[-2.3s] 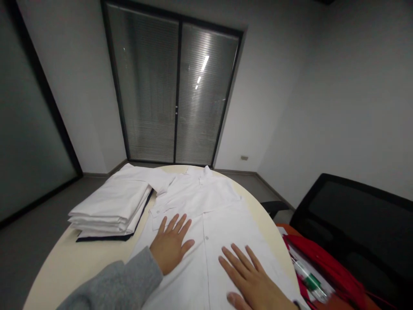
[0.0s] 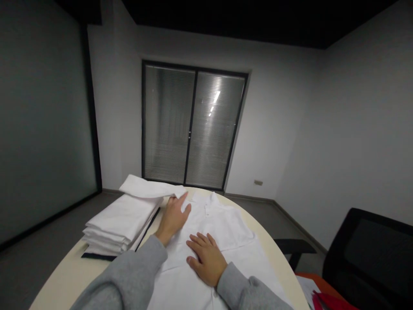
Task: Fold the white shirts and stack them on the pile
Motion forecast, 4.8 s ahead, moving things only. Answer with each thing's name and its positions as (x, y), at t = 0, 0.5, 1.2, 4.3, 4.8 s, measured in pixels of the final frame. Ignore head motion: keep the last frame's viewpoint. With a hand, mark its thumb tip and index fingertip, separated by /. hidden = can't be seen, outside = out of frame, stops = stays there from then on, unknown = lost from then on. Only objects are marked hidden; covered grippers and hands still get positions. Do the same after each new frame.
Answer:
white button-up shirt: (208, 245) (205, 252) (196, 241) (209, 264) (211, 264)
left hand: (189, 205)/(188, 195) (209, 272)/(206, 253) (214, 270)/(215, 243) (173, 269)/(180, 271) (159, 239)/(170, 232)
right hand: (191, 255)/(187, 243) (204, 220)/(209, 210) (195, 185)/(198, 182) (260, 243)/(260, 235) (264, 273)/(263, 264)

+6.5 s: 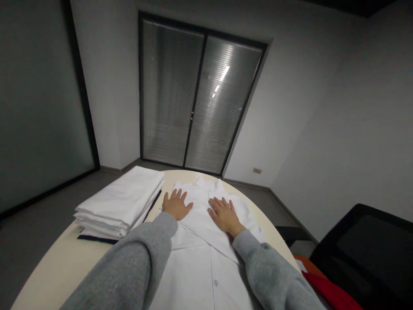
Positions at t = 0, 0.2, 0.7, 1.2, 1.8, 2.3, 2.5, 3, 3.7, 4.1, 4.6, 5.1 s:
white button-up shirt: (210, 241) (210, 241) (210, 241) (210, 241) (210, 241) (210, 241) (210, 241) (208, 235) (208, 234) (208, 231) stops
left hand: (192, 203)/(186, 193) (190, 198)/(182, 190) (188, 197)/(182, 189) (198, 204)/(196, 193) (192, 196)/(187, 190) (198, 186)/(197, 179) (195, 185)/(195, 178) (196, 182)/(195, 176) (193, 180)/(196, 180) (201, 183)/(203, 180) (198, 186)/(204, 187) (203, 189)/(207, 185)
right hand: (212, 208)/(213, 199) (213, 209)/(214, 201) (229, 203)/(233, 199) (229, 203)/(234, 198) (230, 203)/(234, 199) (227, 198)/(232, 194) (220, 189)/(223, 185) (221, 189)/(221, 187) (221, 186)/(223, 186) (221, 182)/(219, 179) (217, 194)/(219, 186) (211, 186)/(211, 179)

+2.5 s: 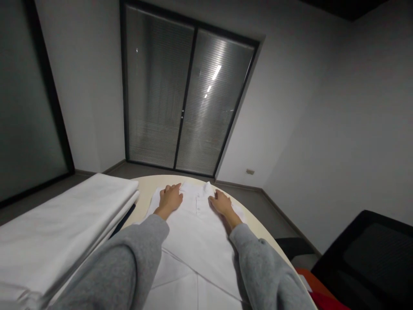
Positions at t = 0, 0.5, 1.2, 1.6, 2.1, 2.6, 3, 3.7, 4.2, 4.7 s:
left hand: (181, 194)/(182, 184) (183, 189)/(182, 182) (180, 187)/(183, 187) (189, 191)/(192, 186) (185, 195)/(193, 194) (191, 198)/(196, 192) (189, 198)/(193, 191) (186, 201)/(193, 197) (186, 199)/(189, 201) (193, 199)/(194, 191)
right hand: (212, 197)/(216, 191) (213, 197)/(214, 194) (213, 193)/(216, 193) (213, 189)/(210, 185) (209, 203)/(210, 192) (201, 195)/(200, 185) (206, 199)/(209, 191) (216, 193)/(219, 191) (213, 197)/(216, 193) (200, 200)/(202, 192)

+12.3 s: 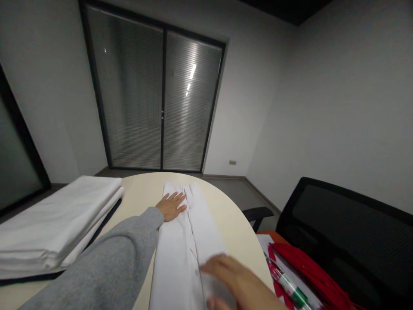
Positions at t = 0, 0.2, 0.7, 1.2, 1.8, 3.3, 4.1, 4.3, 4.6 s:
white button-up shirt: (190, 251) (190, 251) (177, 253) (177, 256) (178, 274) (180, 259) stops
left hand: (186, 207)/(187, 198) (181, 218)/(186, 207) (186, 202)/(179, 204) (181, 199)/(183, 198) (176, 203)/(177, 194) (165, 194)/(162, 182) (168, 194)/(167, 185) stops

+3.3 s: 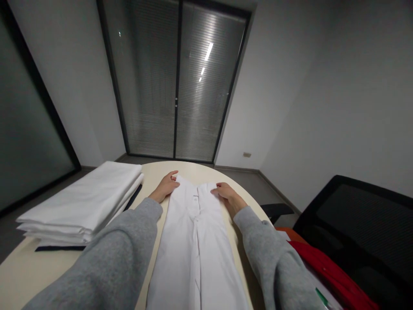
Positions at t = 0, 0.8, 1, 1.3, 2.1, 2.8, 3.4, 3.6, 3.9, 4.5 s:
white button-up shirt: (196, 245) (195, 247) (196, 248) (196, 247) (196, 263) (198, 278) (196, 285) (196, 285) (195, 297) outside
left hand: (182, 183)/(178, 171) (186, 184)/(184, 174) (185, 186)/(183, 176) (185, 187)/(182, 175) (168, 241)/(176, 234) (173, 243)/(177, 241) outside unknown
right hand: (211, 185)/(212, 185) (208, 190)/(209, 188) (209, 189)/(209, 187) (210, 185)/(210, 183) (227, 246)/(219, 239) (230, 248)/(223, 242) outside unknown

